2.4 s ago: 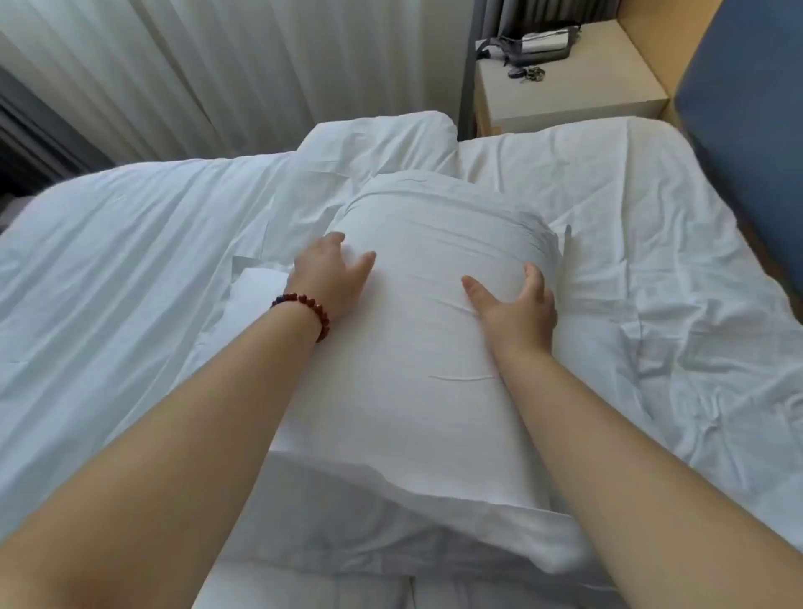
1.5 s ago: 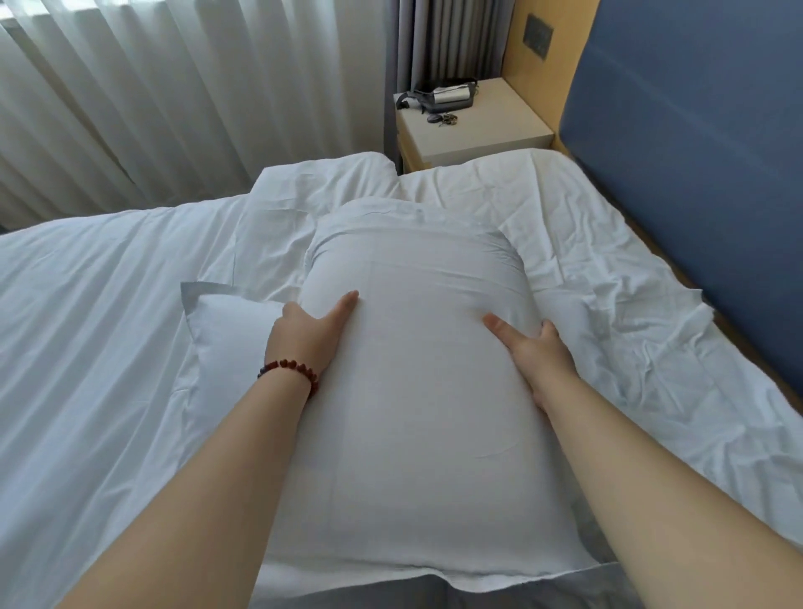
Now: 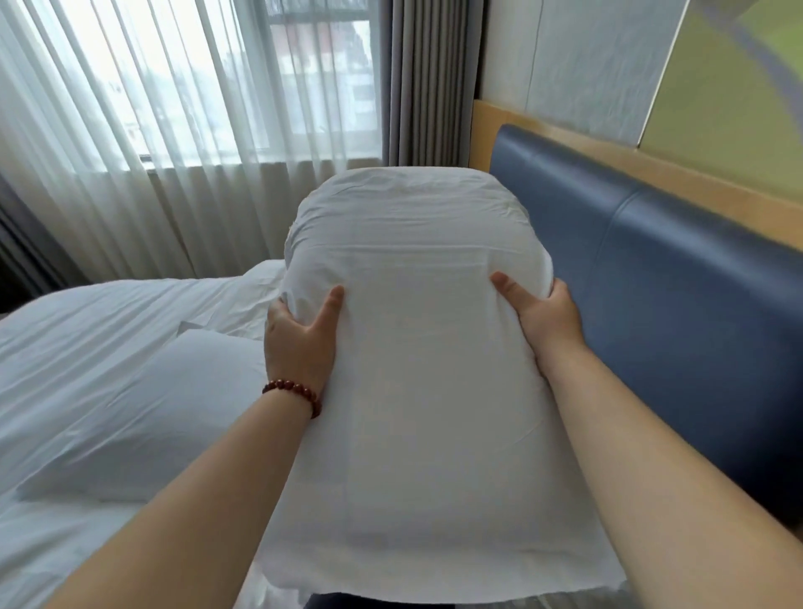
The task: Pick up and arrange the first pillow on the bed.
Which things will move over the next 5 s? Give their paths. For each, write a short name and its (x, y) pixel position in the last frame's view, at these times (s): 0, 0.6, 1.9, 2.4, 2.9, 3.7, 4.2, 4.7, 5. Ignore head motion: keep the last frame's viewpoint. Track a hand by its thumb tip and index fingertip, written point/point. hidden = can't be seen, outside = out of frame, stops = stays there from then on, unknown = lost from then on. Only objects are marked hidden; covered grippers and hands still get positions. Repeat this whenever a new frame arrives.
white pillow: (424, 370) (429, 276) (420, 291) (422, 300) (421, 305) (421, 311) (421, 301) (419, 293) (423, 255)
left hand: (335, 284)/(291, 291) (371, 224)/(345, 229) (416, 273)/(403, 265) (418, 292)/(407, 279) (416, 298)/(406, 290) (416, 306)/(406, 299) (417, 297)/(407, 288) (396, 290)/(385, 308) (419, 250)/(410, 257)
right hand: (494, 272)/(526, 276) (472, 216)/(493, 223) (422, 275)/(432, 265) (426, 292)/(435, 280) (423, 298)/(430, 289) (422, 310)/(428, 300) (424, 299)/(430, 290) (427, 306)/(438, 297) (428, 253)/(438, 253)

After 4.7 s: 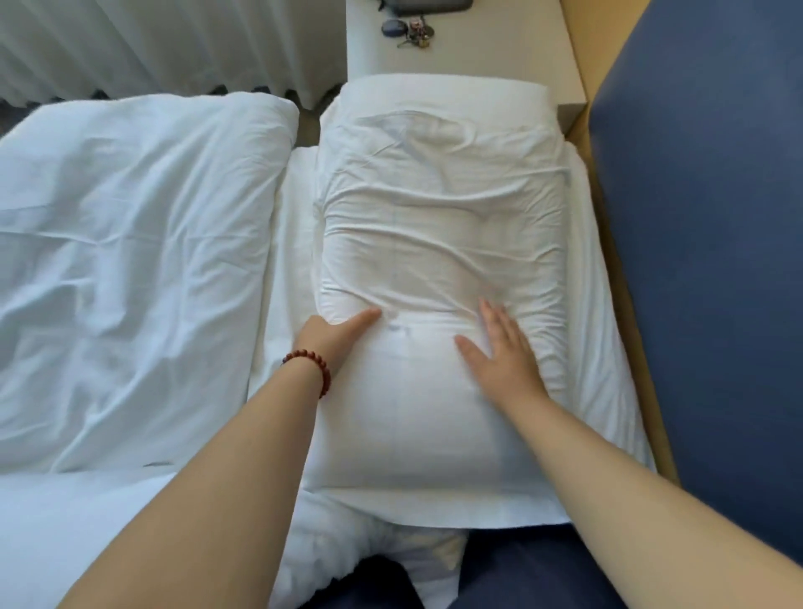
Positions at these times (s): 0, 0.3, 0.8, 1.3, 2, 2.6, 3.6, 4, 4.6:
white pillow: (439, 295) (478, 284) (562, 206) (658, 16) outside (488, 16) (607, 189) (551, 206) (531, 224)
left hand: (381, 307)/(353, 324) (477, 280)/(431, 273) outside/(427, 16) unknown
right hand: (459, 338)/(485, 299) (511, 297)/(534, 253) unknown

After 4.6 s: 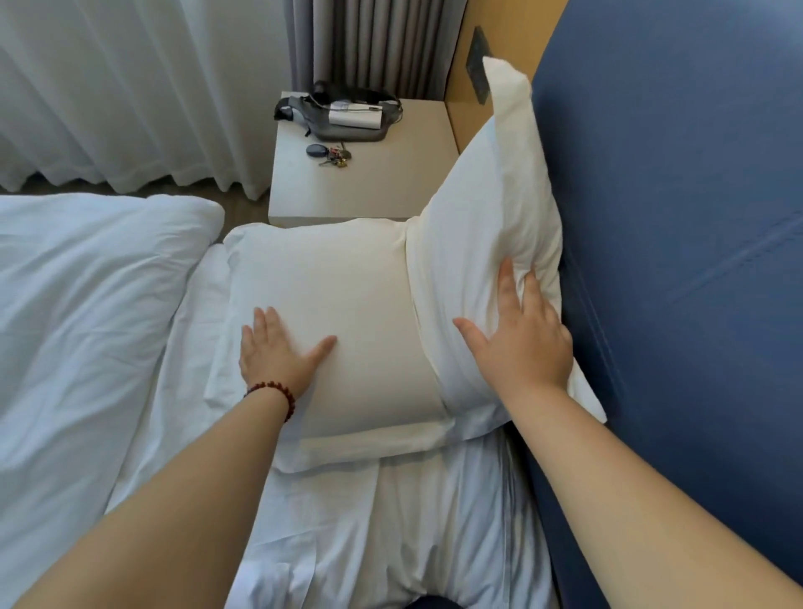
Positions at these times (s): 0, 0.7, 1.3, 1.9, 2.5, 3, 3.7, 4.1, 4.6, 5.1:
white pillow: (408, 326) (381, 333) (371, 354) (378, 354) (393, 361) (393, 364) (389, 364) (385, 372) (371, 389) (342, 408)
left hand: (330, 336)/(263, 311) (258, 370)/(192, 373) (237, 376)/(172, 360) (379, 318)/(385, 325) (407, 341)/(411, 339) (449, 389)/(411, 344) (337, 478)/(335, 488) (313, 494)/(308, 492) (213, 508)/(211, 509) (165, 525)/(156, 540)
right hand: (458, 317)/(513, 259) (465, 362)/(519, 308) (482, 359)/(539, 304) (475, 367)/(539, 294) (486, 385)/(557, 312) (473, 414)/(547, 332) (419, 517)/(438, 492) (466, 476)/(468, 487) (388, 499)/(385, 510) (323, 509)/(322, 520)

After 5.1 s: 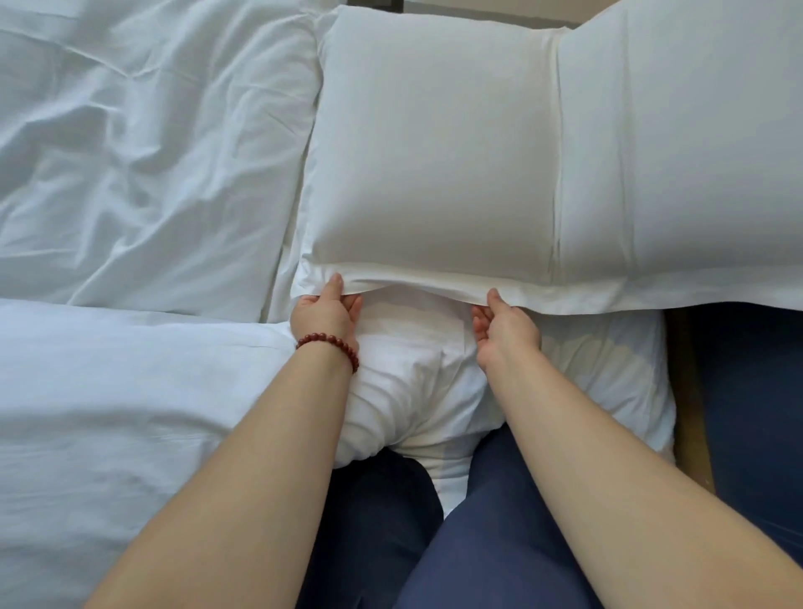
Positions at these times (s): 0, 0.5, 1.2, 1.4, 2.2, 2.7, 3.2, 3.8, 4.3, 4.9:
white pillow: (558, 163) (545, 152) (531, 123) (542, 127) (547, 161) (563, 162) (556, 161) (553, 162) (565, 158) (580, 158)
left hand: (341, 278)/(336, 288) (303, 238)/(307, 240) (275, 201)/(277, 214) (280, 175)/(277, 168) (422, 78)/(388, 47) (445, 96)/(391, 70) (476, 78)/(448, 46) (468, 94)/(442, 64) (501, 106)/(478, 66) (492, 155)/(474, 109)
right hand: (486, 293)/(485, 301) (416, 201)/(416, 205) (400, 163)/(416, 125) (412, 151)/(423, 119) (476, 66)/(487, 38) (507, 87)/(522, 70) (493, 27)/(501, 15) (504, 28)/(513, 9) (525, 98)/(546, 89) (517, 157)/(542, 140)

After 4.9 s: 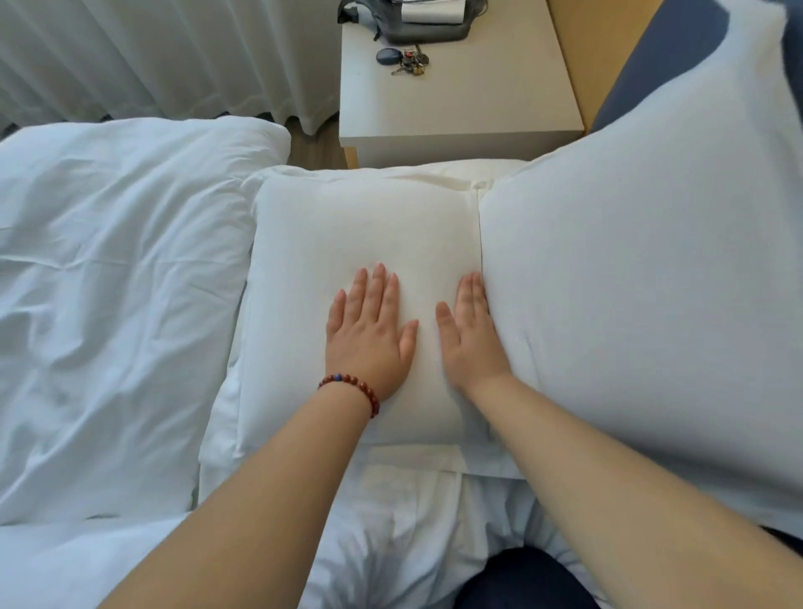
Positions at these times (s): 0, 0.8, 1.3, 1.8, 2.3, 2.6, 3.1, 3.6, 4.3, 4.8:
white pillow: (496, 314) (547, 308) (587, 320) (576, 309) (573, 319) (560, 316) (589, 322) (558, 289) (560, 270) (533, 276)
left hand: (407, 316)/(385, 269) (647, 345)/(660, 324) outside (790, 300)/(771, 222) outside/(760, 208) outside/(756, 198) outside/(749, 208) (776, 153)/(765, 141) outside outside
right hand: (438, 307)/(467, 279) (737, 384)/(763, 310) outside (799, 346)/outside (796, 369)/outside outside outside (769, 255)/(766, 244) (754, 206)/outside (743, 184)/(790, 136)

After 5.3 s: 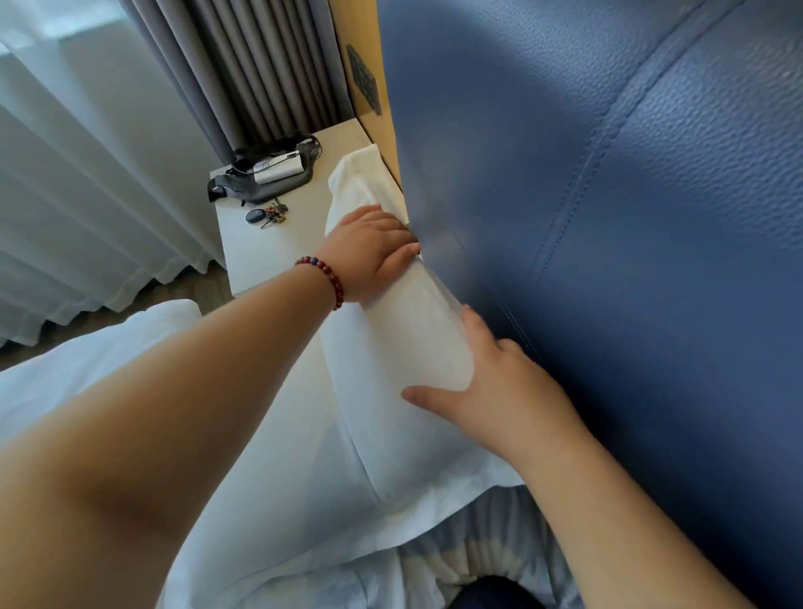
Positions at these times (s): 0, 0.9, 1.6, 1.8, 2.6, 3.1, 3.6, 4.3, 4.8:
white pillow: (341, 396) (364, 393) (357, 383) (358, 387) (364, 412) (363, 405) (361, 405) (349, 425) (361, 418)
left hand: (413, 241)/(413, 244) (457, 264)/(453, 259) (399, 316)/(369, 297) (419, 324)/(399, 294) (430, 343)/(435, 327) (488, 343)/(500, 302) (513, 346)/(513, 329) (433, 347)/(445, 336) (465, 331)/(484, 314)
right hand: (405, 391)/(468, 302) (478, 362)/(510, 333) (458, 372)/(495, 315) (461, 410)/(508, 353) (468, 385)/(490, 355) (476, 389)/(482, 351) (501, 403)/(527, 354) (505, 386)/(505, 342) (518, 366)/(529, 332)

